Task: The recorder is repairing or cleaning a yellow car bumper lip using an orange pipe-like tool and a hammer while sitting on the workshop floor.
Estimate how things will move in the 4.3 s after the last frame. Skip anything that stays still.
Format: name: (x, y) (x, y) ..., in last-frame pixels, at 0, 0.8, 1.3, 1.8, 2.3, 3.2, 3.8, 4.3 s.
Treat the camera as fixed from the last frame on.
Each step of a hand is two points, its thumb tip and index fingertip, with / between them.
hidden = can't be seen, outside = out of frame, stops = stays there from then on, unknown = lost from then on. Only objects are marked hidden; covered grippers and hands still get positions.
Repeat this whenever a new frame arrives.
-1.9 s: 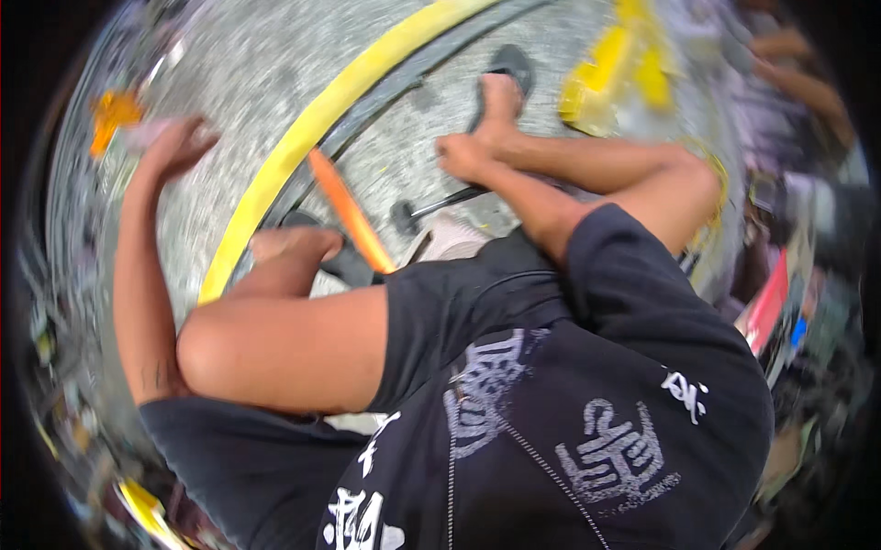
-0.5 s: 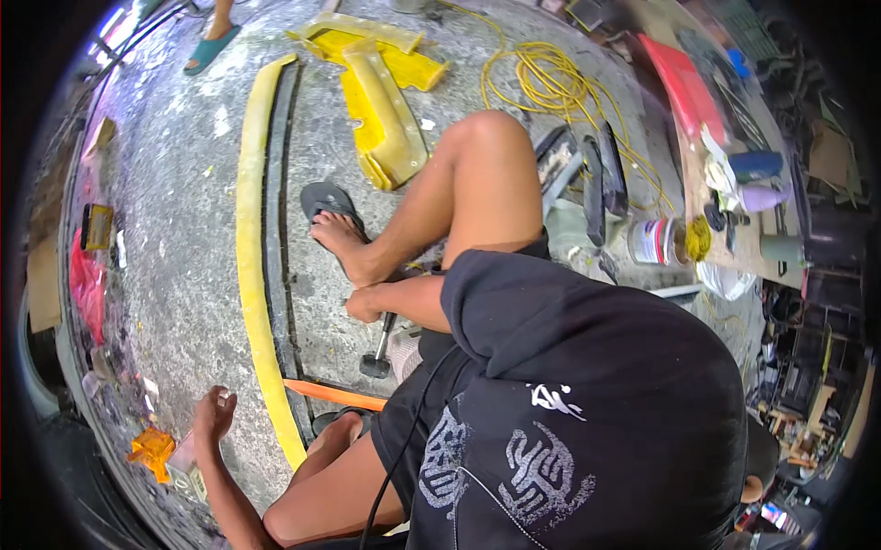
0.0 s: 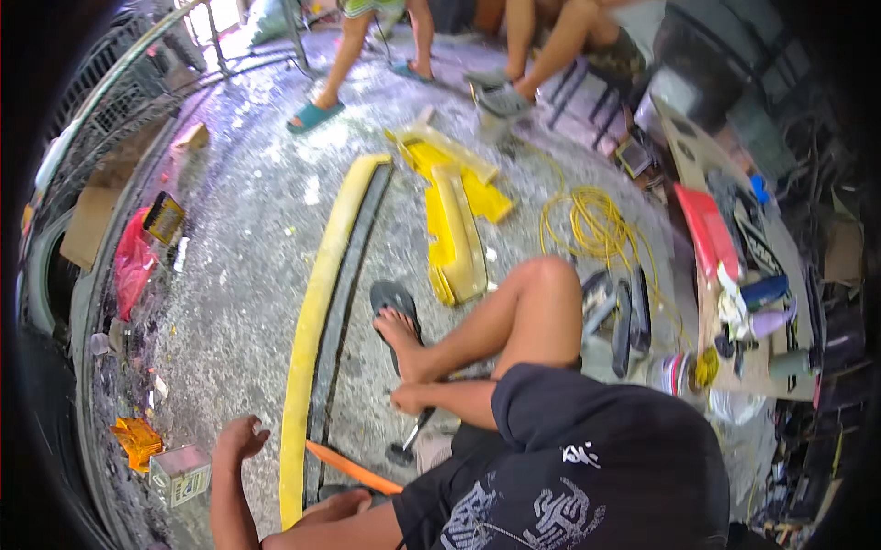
left hand: (266, 436)/(256, 425) (273, 413)/(265, 402) (278, 419)/(270, 407) (279, 420)/(269, 409) (278, 426)/(269, 415) (278, 430)/(270, 421) (261, 429)/(250, 417) (246, 521)/(226, 503)
right hand: (406, 411)/(405, 411) (414, 402)/(413, 396) (419, 404)/(412, 399) (418, 403)/(412, 400) (418, 397)/(415, 395) (412, 412)/(416, 400) (447, 297)/(445, 282) (379, 303)/(396, 296)

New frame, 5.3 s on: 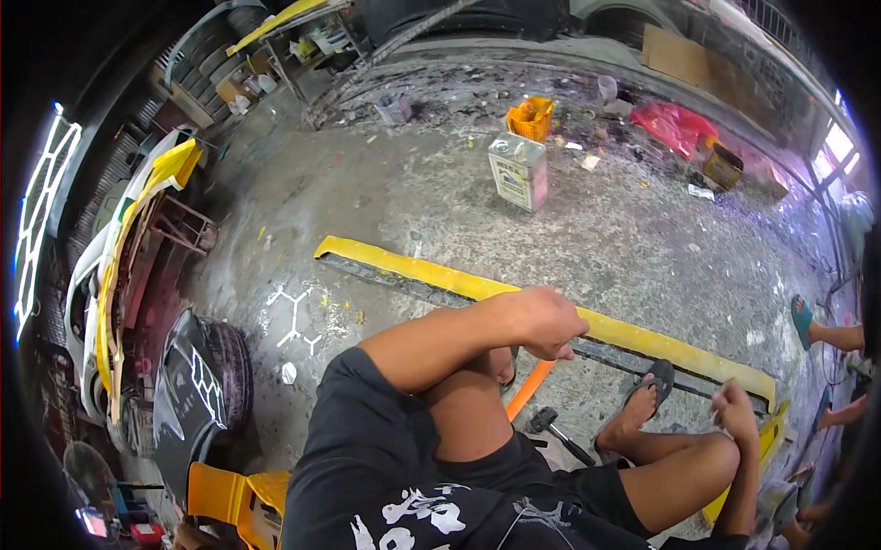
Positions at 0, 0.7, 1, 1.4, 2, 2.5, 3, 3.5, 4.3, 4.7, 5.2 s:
left hand: (568, 359)/(569, 334) (548, 366)/(549, 335) (520, 355)/(518, 325) (513, 335)/(525, 322) (527, 341)/(532, 318) (502, 310)/(504, 288) (478, 308)/(487, 286) (495, 320)/(506, 299) (504, 326)/(511, 303) (495, 320)/(508, 303) (508, 322)/(511, 303)
right hand: (713, 399)/(716, 401) (700, 401)/(705, 396) (685, 415)/(695, 412) (682, 420)/(684, 410) (686, 424)/(690, 416) (698, 430)/(696, 414) (690, 435)/(692, 421) (694, 445)/(689, 425) (691, 433)/(695, 426) (692, 434)/(693, 420) (703, 430)/(705, 413)

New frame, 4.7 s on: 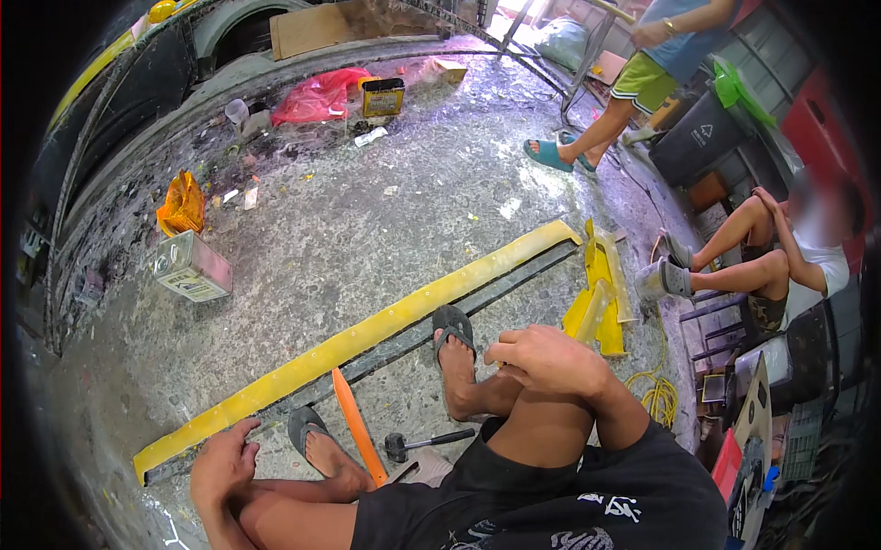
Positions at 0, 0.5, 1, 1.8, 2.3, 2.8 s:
left hand: (256, 451)/(252, 425) (265, 444)/(253, 422) (268, 448)/(257, 428) (293, 403)/(281, 382) (382, 337)/(371, 317) (342, 364)/(332, 340)
right hand: (507, 373)/(496, 362) (516, 360)/(501, 348) (514, 365)/(499, 355) (525, 354)/(518, 343) (536, 381)/(537, 373) (533, 378)/(526, 364)

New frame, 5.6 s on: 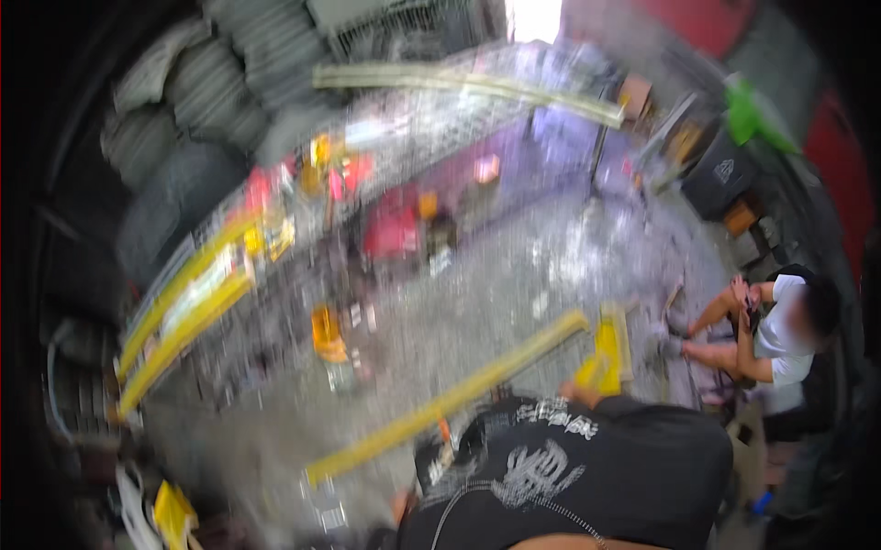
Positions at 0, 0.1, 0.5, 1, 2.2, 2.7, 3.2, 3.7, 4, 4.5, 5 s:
long yellow bumper lip: (434, 410) (434, 410) (434, 410) (425, 405) (431, 410) (426, 408) (416, 413) (426, 412) (429, 414) (432, 413) (444, 410)
orange plastic wedge tool: (445, 432) (445, 432) (445, 432) (445, 432) (449, 436) (456, 429) (500, 420) (493, 403) (503, 396) (568, 359) (581, 360)
left hand: (417, 482)/(413, 482) (399, 464)/(404, 470) (393, 470)/(394, 473) (419, 417)/(412, 401) (429, 423)/(422, 410) (426, 421)/(421, 410) (417, 416)/(417, 414) (420, 424)/(418, 418) (423, 428)/(423, 424) (420, 431)/(418, 428) (451, 415)/(443, 402)
right hand: (560, 406)/(559, 406) (544, 342)/(545, 343) (511, 407)/(511, 407) (445, 438)/(454, 439) (449, 436)/(453, 433) (454, 432)/(452, 431) (496, 404)/(493, 404) (504, 408)/(497, 402) (496, 400)/(492, 395) (566, 361)/(570, 362) (576, 366)/(581, 362)

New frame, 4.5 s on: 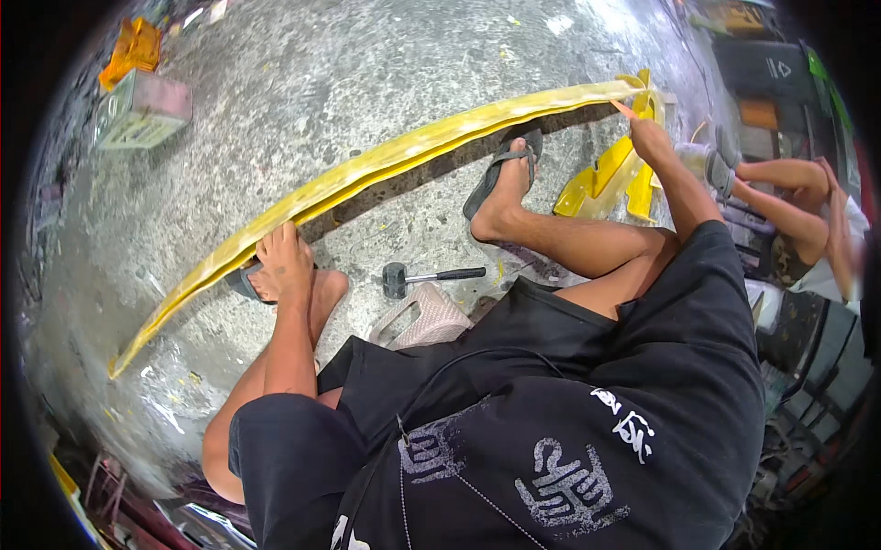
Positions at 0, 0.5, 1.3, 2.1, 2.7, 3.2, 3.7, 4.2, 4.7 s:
long yellow bumper lip: (328, 188) (361, 177) (333, 186) (358, 180) (341, 184) (359, 170) (342, 175) (355, 201) (379, 173)
orange plastic wedge tool: (636, 124) (644, 140) (567, 168) (614, 150) (618, 146) (612, 136) (603, 121) (630, 168) (620, 143)
left hand: (297, 241)/(292, 232) (377, 192)/(357, 158) (278, 227)/(282, 202) (327, 220)/(310, 177) (334, 227)/(319, 166) (345, 209)/(337, 143) (328, 219)/(320, 154) (343, 247)/(328, 183) (407, 191)/(392, 131)
right hand: (634, 126)/(634, 131) (633, 145)/(637, 143) (547, 154)/(539, 153) (594, 140)/(589, 143) (597, 138)/(592, 141) (598, 130)/(595, 135) (592, 111)/(591, 126) (610, 156)/(615, 169) (603, 154)/(608, 133)

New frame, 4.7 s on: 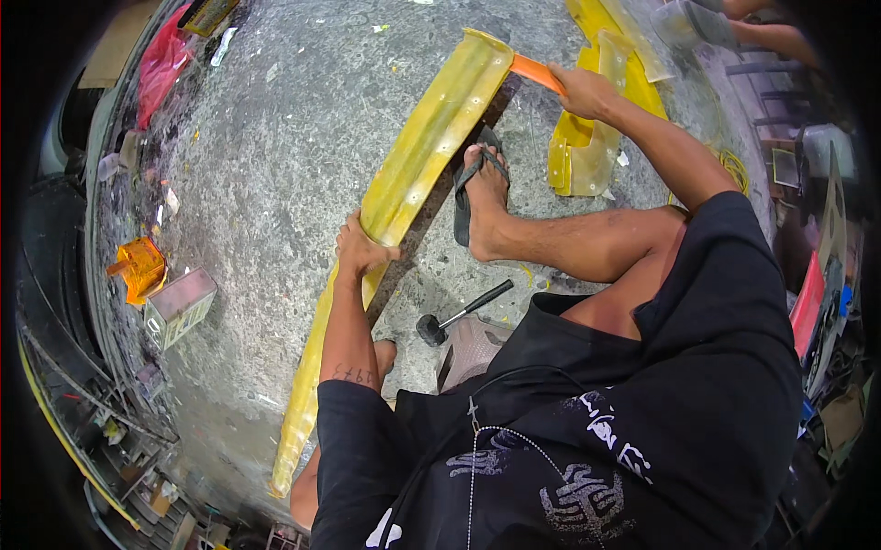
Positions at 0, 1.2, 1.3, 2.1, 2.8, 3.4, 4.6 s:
long yellow bumper lip: (361, 258) (372, 265) (372, 268) (372, 266) (367, 268) (365, 273) (334, 269)
orange plastic wedge tool: (553, 81) (567, 94) (565, 96) (554, 110) (564, 117) (564, 117) hidden
left hand: (397, 254)/(357, 208) (396, 264)/(368, 218) (395, 266)/(367, 219) (398, 261)/(372, 216) (391, 257)/(365, 209) (390, 262)/(387, 229) (353, 236)/(357, 223)
right hand: (562, 94)/(552, 66) (557, 104)/(535, 76) (557, 107)/(533, 81) (546, 107)/(550, 113) (466, 138)/(478, 129) (534, 133)/(536, 126) (397, 201)/(363, 192)

